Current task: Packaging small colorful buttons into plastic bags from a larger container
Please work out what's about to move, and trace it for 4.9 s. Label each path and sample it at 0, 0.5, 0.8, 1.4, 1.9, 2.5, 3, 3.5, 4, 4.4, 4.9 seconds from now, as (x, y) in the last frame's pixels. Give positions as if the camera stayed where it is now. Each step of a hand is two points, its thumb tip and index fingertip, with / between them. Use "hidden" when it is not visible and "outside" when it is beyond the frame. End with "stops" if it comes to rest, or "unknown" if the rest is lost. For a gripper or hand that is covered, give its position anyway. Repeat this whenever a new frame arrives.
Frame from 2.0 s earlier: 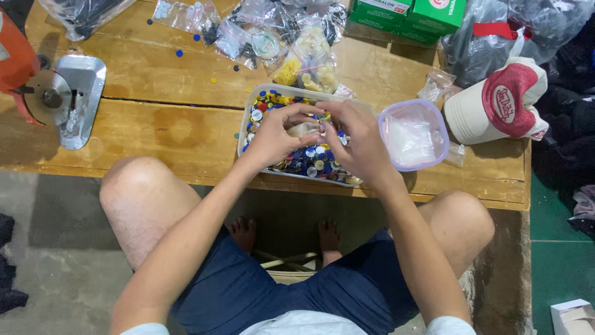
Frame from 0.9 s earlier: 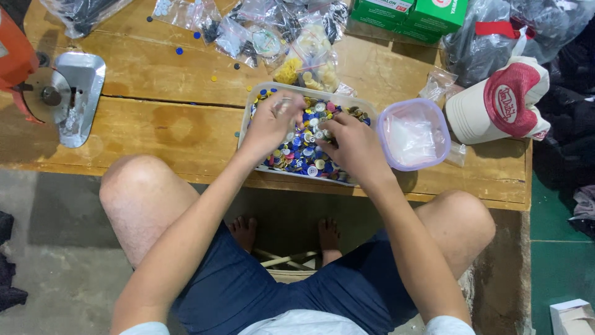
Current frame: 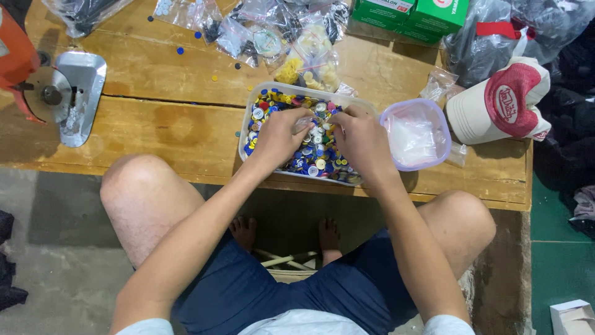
small clear bag of white buttons: (301, 124) (299, 121) (294, 121) (304, 128) (300, 121) (301, 115) (305, 126) (305, 127) (310, 129) (314, 125) (314, 124)
small white button: hidden (322, 121) (318, 122) (331, 109) (327, 115) (326, 110) (316, 125) hidden hidden hidden hidden
left hand: (310, 126)/(315, 117) (310, 122)/(315, 115) (310, 119)/(313, 113) (315, 134)/(319, 124) (319, 125)/(322, 116) (322, 111)/(324, 101) (324, 129)/(326, 110) (327, 132)/(324, 110) (323, 119)/(323, 116) (322, 115)/(332, 108) (315, 105)/(329, 103)
right hand: (339, 127)/(332, 123) (323, 124)/(326, 120) (320, 130)/(318, 125) (333, 114)/(335, 112) (329, 120)/(331, 115) (324, 114)/(328, 109) (320, 128)/(317, 121) (325, 128)/(310, 115) (323, 126)/(321, 117) (324, 120)/(324, 106) (324, 115)/(329, 99)

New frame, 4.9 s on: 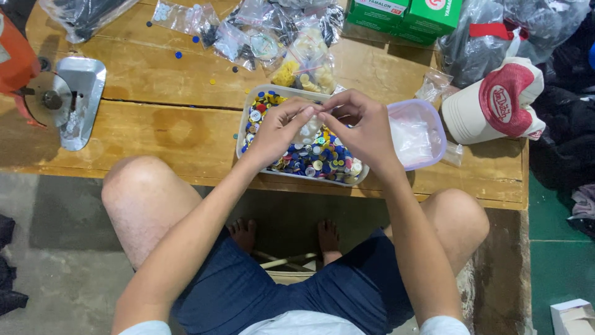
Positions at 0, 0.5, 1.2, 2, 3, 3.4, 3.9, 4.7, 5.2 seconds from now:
small clear bag of white buttons: (310, 126) (344, 60) (318, 78) stops
small clear bag for blue buttons: hidden hidden hidden hidden (326, 134) (320, 134) (327, 143) (293, 139) (302, 142)
left hand: (310, 107)/(324, 105) (306, 108)/(307, 105) (317, 144)/(316, 138) (318, 144)/(317, 137) (318, 121)/(318, 120) (318, 111)/(327, 96) (317, 125)/(322, 123) (301, 108)/(313, 128) (310, 125)/(319, 128)
right hand: (319, 117)/(324, 101) (355, 59)/(352, 57) (337, 84)/(330, 78) (389, 139)/(388, 133) (326, 116)/(323, 106) (331, 105)/(330, 101) (323, 120)/(321, 102) (319, 125)/(318, 126) (314, 144)/(306, 124)

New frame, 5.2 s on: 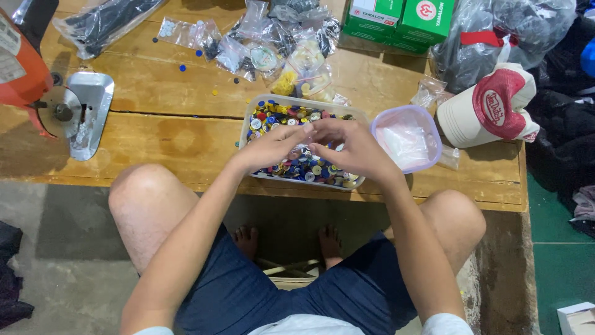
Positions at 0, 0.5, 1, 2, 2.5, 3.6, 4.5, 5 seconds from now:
small clear bag for blue buttons: (299, 147) (296, 131) (312, 156) (311, 154) (307, 152) (298, 136) (305, 134) (306, 135)
left hand: (306, 131)/(316, 134) (310, 139)/(308, 111) (323, 168)/(325, 149) (318, 160)/(322, 151) (319, 155)/(323, 149) (317, 137)/(319, 131) (319, 134)/(317, 110) (325, 149)/(326, 113)
right hand: (311, 149)/(303, 130) (336, 139)/(330, 130) (337, 159)/(334, 153) (341, 151)/(335, 147) (340, 146)/(337, 139) (325, 141)/(320, 132) (330, 128)/(329, 116) (323, 131)/(315, 122)

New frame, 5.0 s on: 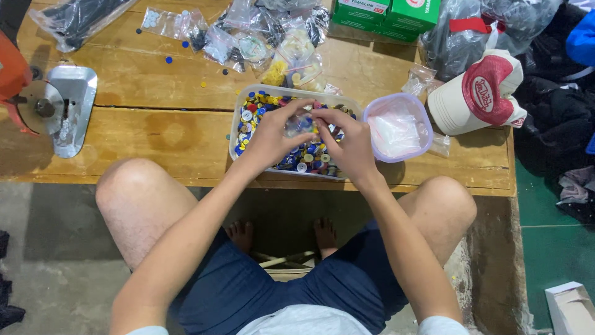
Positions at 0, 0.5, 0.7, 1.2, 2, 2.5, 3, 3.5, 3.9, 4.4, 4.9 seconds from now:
small clear bag for blue buttons: (298, 125) (297, 137) (294, 144) (281, 141) (283, 127) (281, 125) (288, 125) (294, 134) (297, 135) (313, 113) (304, 130)
small blue button: hidden hidden hidden (325, 140) (314, 128) (311, 123) (317, 117) (297, 135) hidden hidden hidden
left hand: (318, 138)/(318, 102) (309, 136)/(309, 128) (303, 152)/(306, 143) (285, 152)/(291, 139) (299, 128)/(304, 124) (301, 123)/(306, 120) (306, 132)/(307, 107) (313, 146)/(318, 112) (312, 152)/(322, 117) (307, 130)/(314, 119) (311, 145)/(317, 112)
right hand: (315, 120)/(307, 111) (313, 154)/(315, 145) (315, 155)/(314, 147) (317, 141)/(313, 136) (316, 131)/(312, 120) (312, 126)/(311, 115) (318, 121)/(318, 111) (305, 132)/(302, 125) (307, 130)/(307, 124) (338, 111)/(341, 107) (314, 127)/(313, 122)

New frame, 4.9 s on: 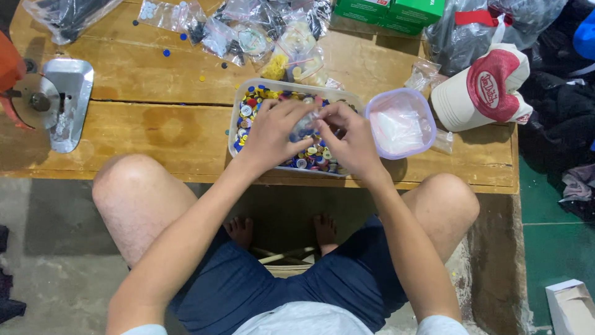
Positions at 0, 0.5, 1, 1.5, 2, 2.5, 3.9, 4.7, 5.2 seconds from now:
small clear bag for blue buttons: (305, 125) (272, 108) (292, 138) (289, 138) (286, 138) (291, 139) (299, 144) (289, 118) (290, 118)
left hand: (312, 140)/(319, 106) (276, 80)/(282, 71) (295, 150)/(299, 129) (294, 152)/(296, 129) (288, 147)/(292, 131) (291, 147)/(298, 132) (291, 146)/(307, 135) (309, 119)/(311, 111) (310, 124)/(311, 106)
right hand: (315, 122)/(315, 117) (325, 136)/(321, 126) (325, 139)/(321, 134) (315, 143)/(311, 136) (312, 150)/(307, 141) (306, 151)/(303, 141) (328, 147)/(324, 140) (320, 121)/(315, 107) (323, 115)/(321, 102)

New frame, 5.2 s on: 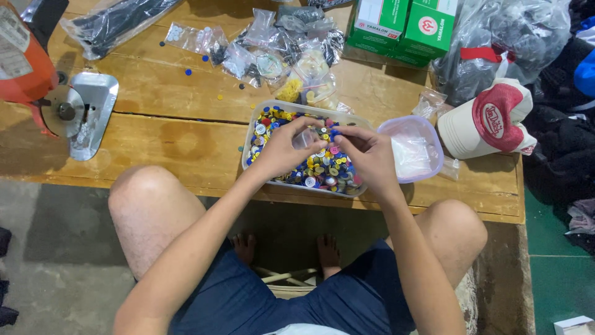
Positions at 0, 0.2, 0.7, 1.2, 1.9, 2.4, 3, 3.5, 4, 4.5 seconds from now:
small clear bag for blue buttons: (304, 139) (310, 150) (304, 143) (320, 137) (309, 127) (302, 170) (308, 161) (304, 152) (304, 150) (299, 134)
left hand: (323, 145)/(325, 128) (319, 159)/(325, 144) (324, 154)/(321, 135) (323, 148)/(326, 142) (315, 141)/(313, 109) (304, 179)/(306, 159) (304, 165)/(315, 146) (303, 163)/(302, 138) (307, 162)/(303, 137) (317, 145)/(304, 129)
right hand: (335, 138)/(334, 126) (329, 138)/(328, 126) (322, 145)/(312, 133) (341, 130)/(339, 132) (342, 134)/(343, 128) (326, 175)/(323, 163) (322, 173)/(317, 165) (327, 170)/(324, 162) (330, 170)/(326, 164) (323, 170)/(318, 164)

